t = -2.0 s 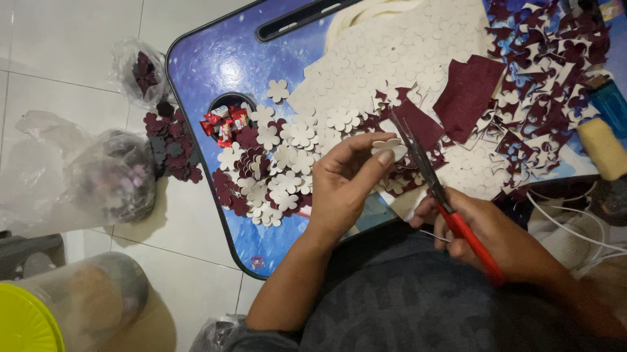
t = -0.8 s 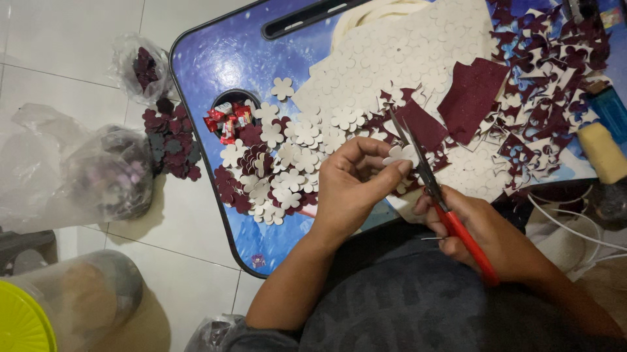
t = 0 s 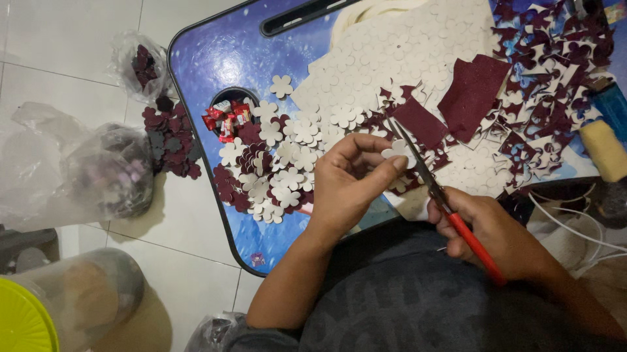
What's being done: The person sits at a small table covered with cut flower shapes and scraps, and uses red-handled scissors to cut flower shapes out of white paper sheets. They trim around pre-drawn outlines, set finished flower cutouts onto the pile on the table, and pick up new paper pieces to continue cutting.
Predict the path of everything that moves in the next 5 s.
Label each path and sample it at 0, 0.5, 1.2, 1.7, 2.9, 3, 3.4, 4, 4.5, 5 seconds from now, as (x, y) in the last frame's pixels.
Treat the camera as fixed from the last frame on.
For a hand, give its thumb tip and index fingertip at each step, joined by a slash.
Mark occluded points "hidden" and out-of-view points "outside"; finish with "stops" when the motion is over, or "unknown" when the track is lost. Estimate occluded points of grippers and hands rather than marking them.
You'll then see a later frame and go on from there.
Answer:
white paper flower cutout: (400, 154) (399, 154) (398, 154) (409, 164) (423, 169) (425, 168) (425, 167) (425, 178) (420, 178) (414, 176)
left hand: (398, 163)/(391, 149) (392, 158)/(386, 147) (390, 157)/(384, 145) (405, 172)/(397, 156) (410, 171)/(410, 166) (413, 172)/(413, 167) (414, 173)/(412, 169) (422, 183)/(416, 165) (416, 181)/(413, 162) (407, 177)/(409, 160)
right hand: (442, 251)/(433, 219) (443, 253)/(439, 227) (426, 251)/(432, 223) (460, 242)/(422, 217) (463, 242)/(422, 220) (460, 240)/(423, 219) (451, 243)/(430, 219) (471, 245)/(424, 212) (474, 243)/(429, 217) (465, 239)/(437, 224)

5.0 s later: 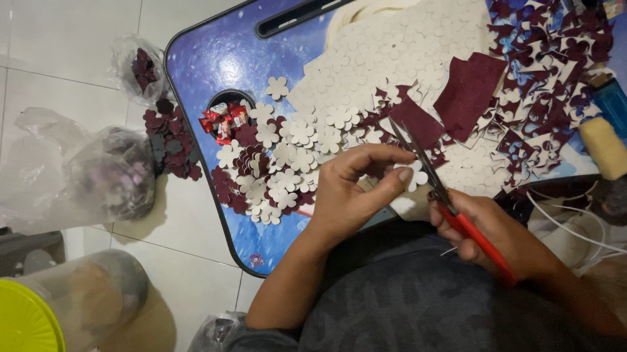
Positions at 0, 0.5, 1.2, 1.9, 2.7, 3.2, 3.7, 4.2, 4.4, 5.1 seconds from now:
red-handled scissors: (445, 201) (443, 203) (489, 179) (506, 175) (495, 170) (458, 190) (445, 169) (445, 172) (447, 175) (449, 180)
white paper strip with maroon backing: (417, 121) (417, 121) (417, 121) (405, 110) (414, 110) (392, 93) (425, 117) (427, 119) (431, 120) (431, 124)
left hand: (404, 176)/(406, 159) (397, 168)/(386, 147) (358, 136)/(351, 122) (416, 140)/(417, 126) (389, 125)/(383, 105) (372, 118)/(350, 94) (411, 146)/(392, 111) (408, 147)/(392, 113) (407, 146)/(392, 112) (414, 148)/(388, 103)
right hand: (463, 238)/(437, 222) (461, 249)/(442, 228) (513, 223)/(450, 199) (506, 221)/(462, 167) (466, 200)/(458, 179) (459, 238)/(433, 195) (460, 215)/(415, 175) (463, 218)/(428, 199) (468, 219)/(431, 203) (459, 226)/(438, 211)

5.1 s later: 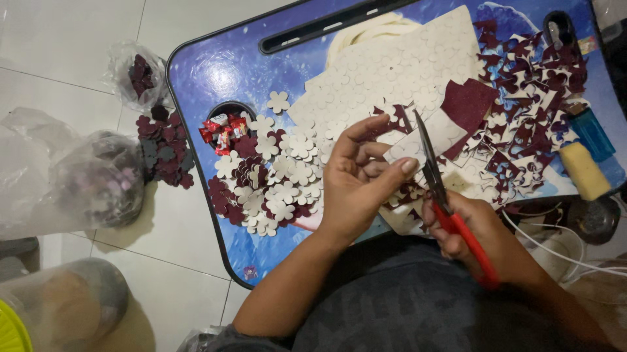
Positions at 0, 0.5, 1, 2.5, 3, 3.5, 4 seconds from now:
white paper strip with maroon backing: (425, 143) (438, 163) (435, 165) (435, 150) (425, 145) (432, 159) (434, 164)
left hand: (407, 165)/(383, 120) (417, 179)/(396, 120) (413, 173)/(382, 107) (415, 175)/(403, 150) (419, 176)/(408, 171) (417, 177)/(411, 161) (416, 180)/(410, 154)
right hand: (449, 242)/(428, 226) (462, 246)/(426, 217) (443, 253)/(438, 225) (457, 239)/(412, 216) (445, 240)/(413, 214) (453, 239)/(416, 213) (460, 244)/(419, 221)

